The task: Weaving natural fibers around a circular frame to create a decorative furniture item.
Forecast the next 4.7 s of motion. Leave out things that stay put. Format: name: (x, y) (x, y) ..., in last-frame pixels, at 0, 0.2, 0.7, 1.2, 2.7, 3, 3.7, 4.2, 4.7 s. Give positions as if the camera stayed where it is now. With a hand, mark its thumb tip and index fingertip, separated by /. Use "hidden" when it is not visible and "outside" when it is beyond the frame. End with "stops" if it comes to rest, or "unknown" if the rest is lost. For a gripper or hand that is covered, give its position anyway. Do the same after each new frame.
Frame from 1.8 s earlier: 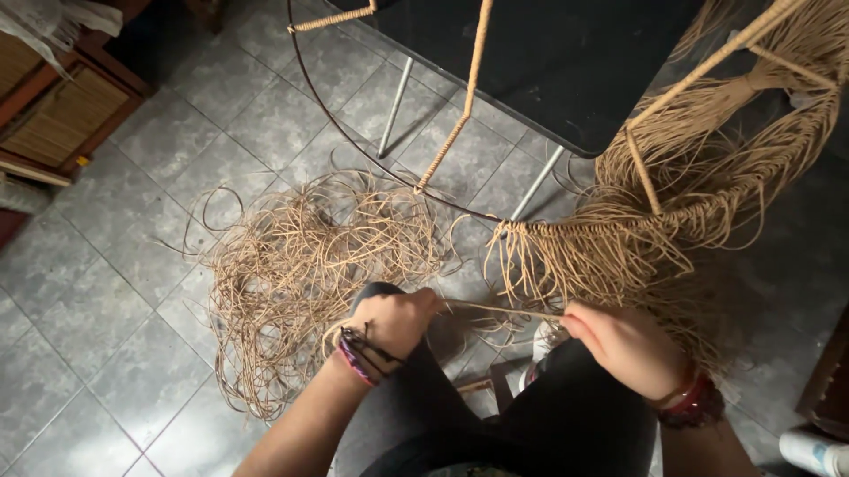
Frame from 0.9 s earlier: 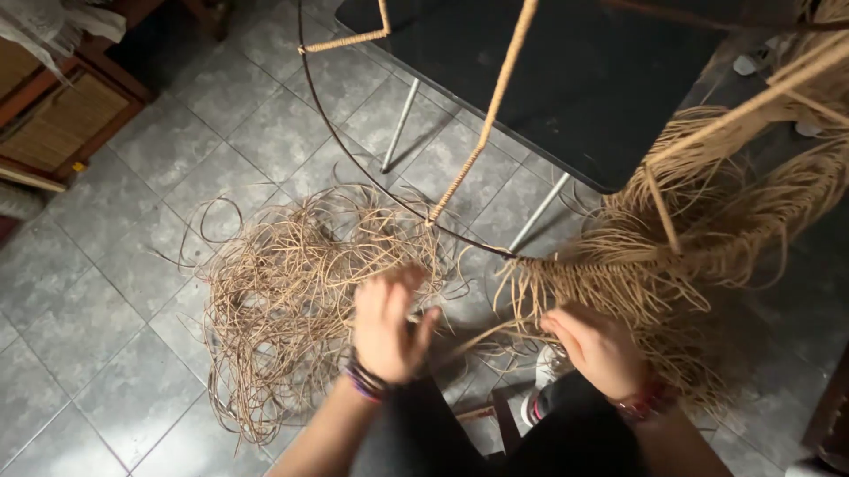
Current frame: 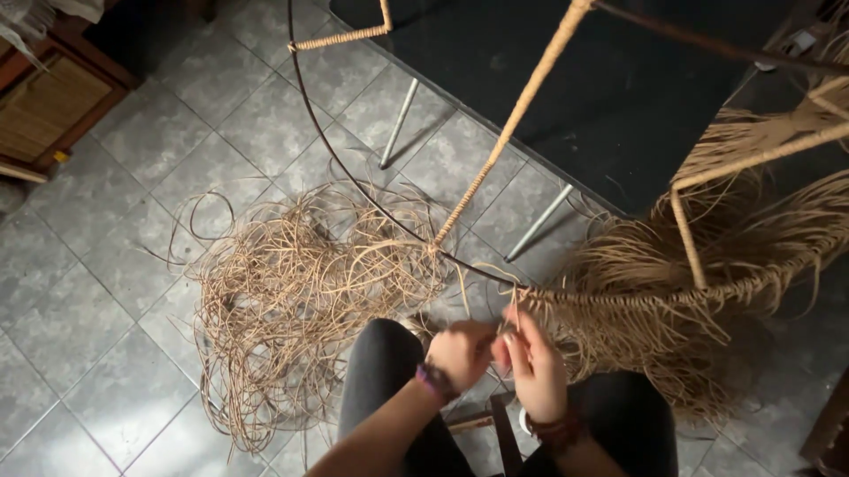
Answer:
tan fiber strand: (501, 327) (508, 327) (519, 303) (510, 319) (511, 328) (512, 330) (501, 333) (487, 375) (465, 348)
left hand: (503, 340)/(493, 341) (510, 356)/(503, 352) (521, 293)/(513, 283) (516, 354)/(510, 342) (510, 390)/(514, 396) (518, 389)/(519, 379) (520, 323)/(526, 336) (482, 391)/(464, 397) (409, 315)/(403, 302)
right hand: (509, 335)/(512, 305) (516, 347)/(512, 332) (524, 317)/(524, 310) (514, 317)/(512, 319) (517, 317)/(513, 317) (513, 312)/(513, 318) (516, 314)/(515, 314) (515, 312)/(514, 318) (523, 311)/(518, 321)

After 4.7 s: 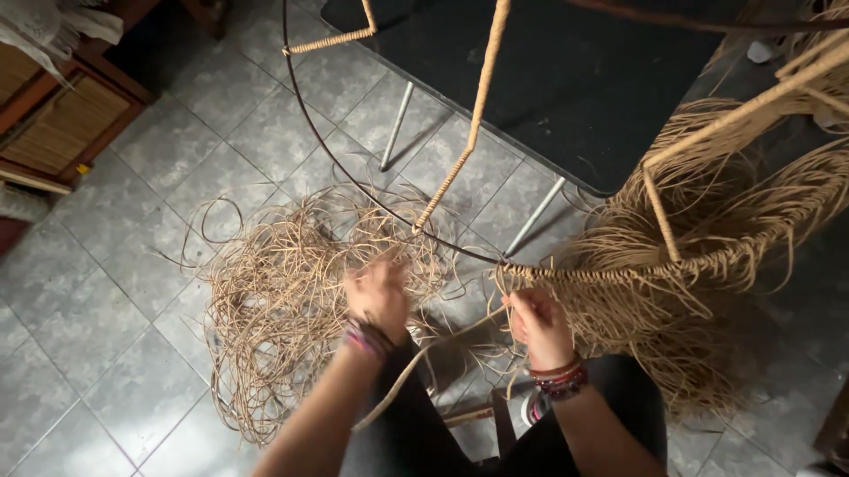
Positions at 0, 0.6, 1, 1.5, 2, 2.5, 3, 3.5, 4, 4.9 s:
circular metal frame with fiber fringe: (570, 148) (568, 149) (570, 151) (570, 151) (570, 151) (567, 142) (568, 142) (570, 141) (567, 152) (550, 144)
tan fiber strand: (458, 333) (503, 272) (501, 279) (502, 279) (485, 344) (508, 281) (501, 276) (541, 299) hidden hidden
left hand: (404, 302)/(399, 291) (484, 233)/(491, 269) (502, 195)/(484, 218) (475, 184)/(473, 212) (472, 346)/(489, 371) (500, 264)/(501, 261) (494, 282)/(486, 267) (553, 303)/(549, 279) (519, 326)/(503, 302) (362, 251)/(366, 257)
right hand: (513, 295)/(508, 305) (525, 297)/(517, 296) (520, 320)/(505, 322) (509, 340)/(498, 344) (502, 314)/(489, 315) (534, 286)/(544, 263) (534, 281)/(538, 265) (536, 275)/(540, 256) (510, 283)/(518, 252) (420, 270)/(418, 271)

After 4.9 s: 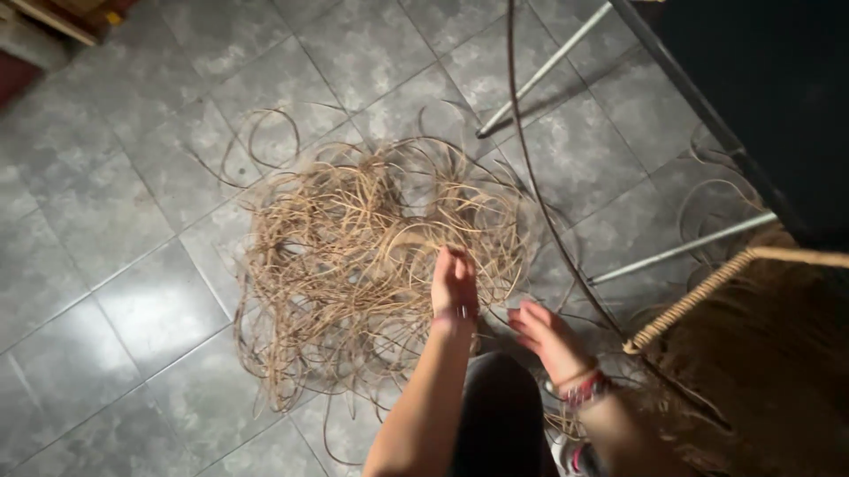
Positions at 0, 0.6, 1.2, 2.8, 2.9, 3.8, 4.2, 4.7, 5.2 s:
tan fiber strand: (444, 245) (450, 359) (553, 387) (515, 429) (589, 461) outside outside outside outside
left hand: (450, 254)/(451, 261) (422, 349)/(448, 337) outside (492, 398)/(494, 426) (583, 472)/outside outside outside outside outside
right hand: (523, 311)/(514, 303) (476, 384)/(477, 396) (552, 404)/(534, 401) (609, 467)/(584, 452) (624, 472)/(590, 443) outside/(641, 471) outside outside outside

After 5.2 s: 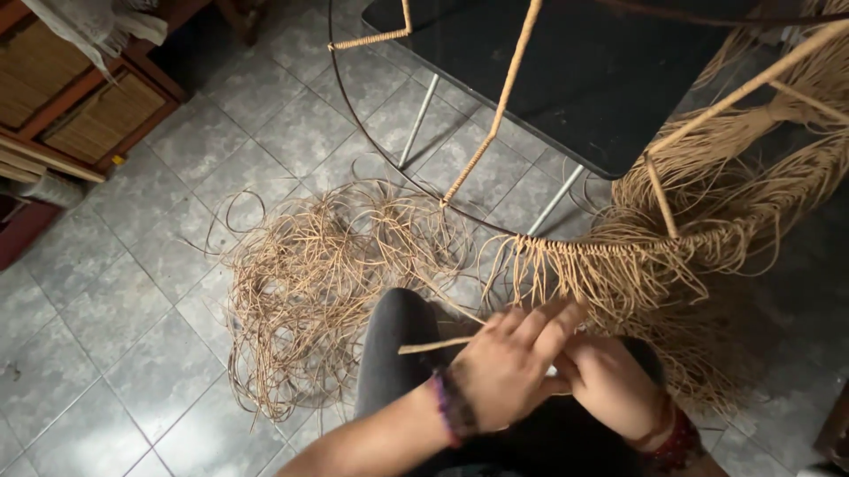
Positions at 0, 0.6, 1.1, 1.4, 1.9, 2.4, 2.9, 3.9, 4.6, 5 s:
tan fiber strand: (484, 334) (518, 324) (508, 319) (510, 318) (504, 340) (488, 303) (473, 285) (454, 244) (500, 247) (498, 267)
left hand: (561, 376)/(579, 313) (520, 351)/(513, 284) (446, 337)/(434, 288) (493, 295)/(498, 274) (530, 353)/(520, 329) (450, 297)/(431, 309) (447, 274)/(439, 243) (491, 265)/(477, 266) (506, 238)/(503, 235) (496, 301)/(494, 296)
right hand: (557, 352)/(560, 361) (598, 359)/(587, 350) (584, 342)/(586, 341) (576, 335)/(579, 338) (532, 346)/(529, 344) (550, 321)/(530, 317) (534, 305)/(522, 296) (499, 240)/(500, 211) (518, 263)/(516, 255) (502, 276)/(499, 275)

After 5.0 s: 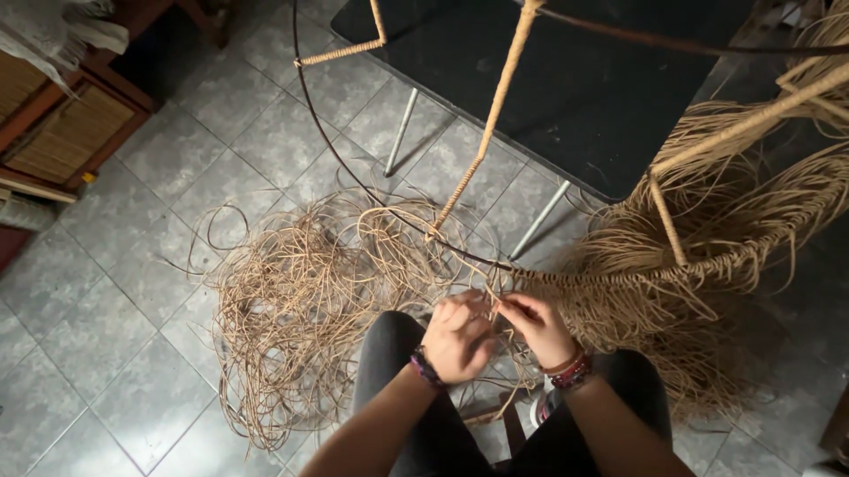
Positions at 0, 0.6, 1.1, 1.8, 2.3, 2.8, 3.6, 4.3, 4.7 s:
tan fiber strand: (494, 298) (489, 300) (495, 304) (496, 319) (496, 320) (511, 354) (497, 282) stops
left hand: (493, 341)/(491, 333) (494, 307)/(501, 317) (501, 363)/(502, 373) (518, 366)/(517, 380) (507, 349)/(519, 343) (491, 362)/(481, 368) (506, 266)/(498, 270) (490, 213)/(488, 217) (498, 209)/(490, 217)
right hand: (499, 305)/(496, 303) (498, 304)/(499, 301) (508, 299)/(506, 300) (508, 304)/(499, 300) (507, 301)/(505, 303) (508, 305)/(501, 302) (515, 299)/(509, 296) (504, 326)/(492, 329) (509, 325)/(497, 331)

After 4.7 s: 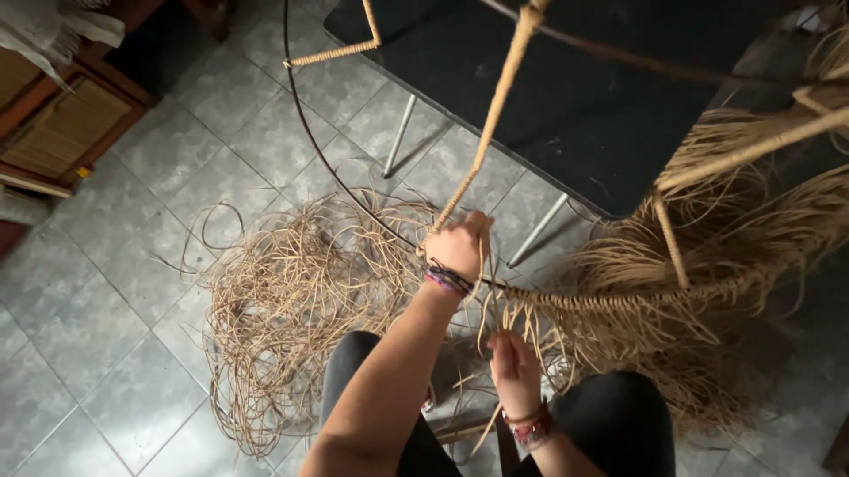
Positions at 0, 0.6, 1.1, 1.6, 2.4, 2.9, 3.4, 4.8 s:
tan fiber strand: (486, 294) (460, 322) (476, 320) (492, 314) (511, 321) (535, 315) hidden hidden
left hand: (490, 221)/(482, 229) (457, 326)/(467, 348) (482, 312)/(489, 337) (481, 334)/(495, 321) (507, 315)/(504, 278) (594, 347)/(588, 324) (594, 335)/(592, 323) (514, 287)/(511, 272)
right hand: (500, 341)/(487, 346) (485, 370)/(479, 344) (500, 295)/(503, 284) (505, 292)/(507, 284) (496, 290)/(500, 281) (590, 338)/(575, 344) (633, 364)/(602, 351) (552, 309)/(579, 282)

